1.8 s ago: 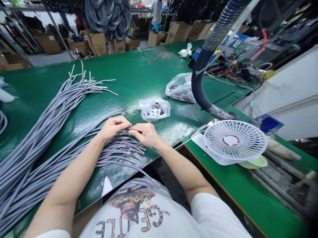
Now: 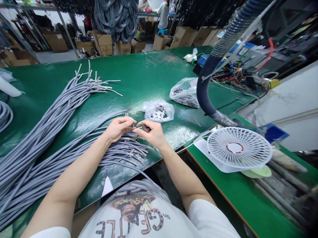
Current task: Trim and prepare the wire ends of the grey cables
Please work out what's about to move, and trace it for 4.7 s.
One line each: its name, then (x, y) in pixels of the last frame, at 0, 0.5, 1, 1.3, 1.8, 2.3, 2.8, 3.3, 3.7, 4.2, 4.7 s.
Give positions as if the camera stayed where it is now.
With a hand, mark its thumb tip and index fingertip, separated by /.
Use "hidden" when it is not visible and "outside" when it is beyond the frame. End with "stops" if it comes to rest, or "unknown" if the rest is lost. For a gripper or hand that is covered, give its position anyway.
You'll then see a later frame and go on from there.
small black snips: (145, 128) (165, 117) (147, 127) (144, 123) (164, 116) (159, 128) (164, 129) stops
thin metal pick tool: hidden (154, 141) (154, 141) (154, 141) (154, 141) (154, 141) (154, 141) (154, 136) (155, 132) (170, 140) (148, 133)
grey cable with stripped end: (127, 127) (128, 133) (129, 133) (126, 126) (122, 118) (109, 109) (115, 108) stops
grey cable with stripped end: hidden hidden hidden hidden hidden hidden (114, 124) (110, 132) (99, 116) (132, 129) (137, 127)
left hand: (133, 122)/(134, 124) (134, 133)/(137, 131) (136, 133)/(136, 135) (135, 125)/(134, 127) (128, 118)/(129, 119) (111, 116)/(109, 111) (108, 127)/(108, 125) (111, 137)/(109, 137) (107, 120)/(108, 120) (138, 128)/(140, 131) (139, 127)/(142, 128)
right hand: (132, 130)/(136, 131) (156, 115)/(158, 119) (137, 127)/(141, 132) (135, 126)/(136, 120) (154, 116)/(155, 120) (157, 130)/(157, 125) (148, 136)/(148, 135) (152, 135)/(148, 133) (155, 134)/(150, 130) (161, 138)/(156, 136) (152, 135)/(146, 132)

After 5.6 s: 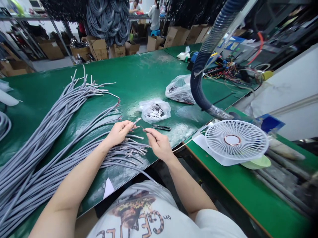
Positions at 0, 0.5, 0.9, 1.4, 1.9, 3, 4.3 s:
left hand: (134, 123)/(136, 129) (135, 125)/(136, 130) (135, 125)/(136, 131) (136, 127)/(138, 130) (134, 125)/(134, 132) (134, 124)/(133, 132) (136, 130)/(137, 132)
right hand: (148, 135)/(141, 133) (147, 133)/(140, 130) (147, 134)/(140, 131) (146, 132)/(140, 131) (139, 140)/(132, 138) (143, 131)/(137, 129) (149, 135)/(146, 136)

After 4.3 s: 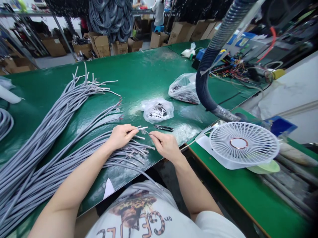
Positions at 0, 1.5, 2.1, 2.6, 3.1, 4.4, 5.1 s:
thin metal pick tool: (148, 133) (146, 133) (142, 134) (142, 131) (142, 130) (161, 125) (140, 129)
grey cable with stripped end: (136, 130) (135, 130) (136, 132) (132, 123) (135, 125) stops
left hand: (138, 131)/(139, 133) (138, 131)/(136, 131) (138, 132)/(136, 132) (132, 123)/(134, 129) (136, 127)/(134, 130) stops
right hand: (151, 136)/(147, 137) (151, 138)/(146, 135) (144, 138)/(139, 139) (145, 135)/(140, 134) (145, 133)/(139, 133) (164, 130)/(154, 130) (143, 134)/(139, 130)

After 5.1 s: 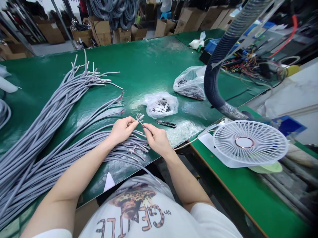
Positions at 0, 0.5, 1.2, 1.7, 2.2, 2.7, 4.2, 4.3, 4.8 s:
thin metal pick tool: (142, 124) (143, 125) (144, 126) (144, 125) (159, 118) hidden hidden hidden (151, 118)
grey cable with stripped end: (136, 120) (137, 121) (137, 121) (137, 122) (138, 122) (138, 127) (131, 117) (129, 116) (123, 112)
left hand: (138, 122)/(136, 128) (137, 123)/(135, 126) (138, 123)/(135, 126) (138, 123)/(135, 128) (139, 123)/(136, 129) (139, 129)/(132, 135) (133, 119)/(135, 113) (130, 118)/(133, 113) (124, 114)/(128, 109)
right hand: (145, 129)/(140, 125) (145, 130)/(143, 127) (146, 130)/(143, 127) (145, 128)/(142, 126) (155, 121)/(153, 116) (145, 127)/(142, 128) (137, 119)/(133, 123) (135, 118)/(131, 122) (143, 119)/(142, 122)

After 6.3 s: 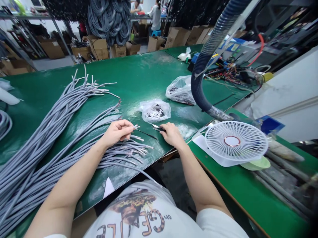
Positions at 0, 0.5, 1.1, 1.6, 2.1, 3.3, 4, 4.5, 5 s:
small black snips: (160, 128) (160, 127) (147, 134) (148, 134) (147, 133) (149, 134) (146, 131) (151, 134) (145, 135)
grey cable with stripped end: (132, 128) (132, 127) (135, 130) (135, 130) (135, 130) (136, 135) (137, 136) (136, 130) (137, 137)
left hand: (134, 128)/(133, 130) (135, 125)/(134, 130) (137, 131)/(136, 134) (137, 132)/(135, 134) (137, 131)/(135, 133) (138, 136)/(137, 137) (138, 136)/(138, 137) (136, 130)/(135, 135) (139, 136)/(132, 144)
right hand: (161, 131)/(159, 128) (158, 130)/(155, 129) (146, 138)/(145, 141) (146, 138)/(145, 141) (146, 137)/(144, 140) (146, 135)/(141, 133) (139, 134)/(142, 137) (144, 133)/(139, 129) (143, 138)/(143, 140)

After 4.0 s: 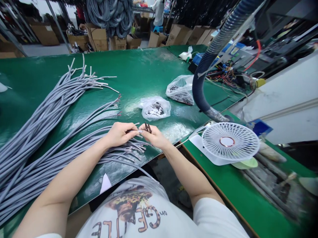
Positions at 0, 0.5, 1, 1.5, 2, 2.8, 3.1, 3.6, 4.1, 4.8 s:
small black snips: (148, 128) (153, 131) (146, 132) (146, 122) (152, 120) (160, 122) (138, 124) (140, 130) (146, 123) (146, 117)
grey cable with stripped end: (137, 132) (136, 126) (137, 133) (137, 135) (136, 128) (130, 121) (130, 122) (131, 124) (132, 123) (129, 118)
left hand: (138, 132)/(138, 134) (137, 126)/(135, 131) (139, 133)/(132, 140) (138, 139)/(135, 142) (138, 133)/(136, 133) (132, 120)/(128, 117) (133, 122)/(128, 120) (134, 124)/(133, 122) (134, 122)/(135, 121) (128, 118)/(130, 118)
right hand: (140, 130)/(142, 134) (145, 129)/(140, 126) (143, 134)/(144, 137) (137, 131)/(140, 131) (139, 121)/(141, 125) (147, 118)/(148, 120) (136, 125)/(133, 125) (134, 129)/(137, 136) (137, 121)/(140, 129) (136, 116)/(131, 116)

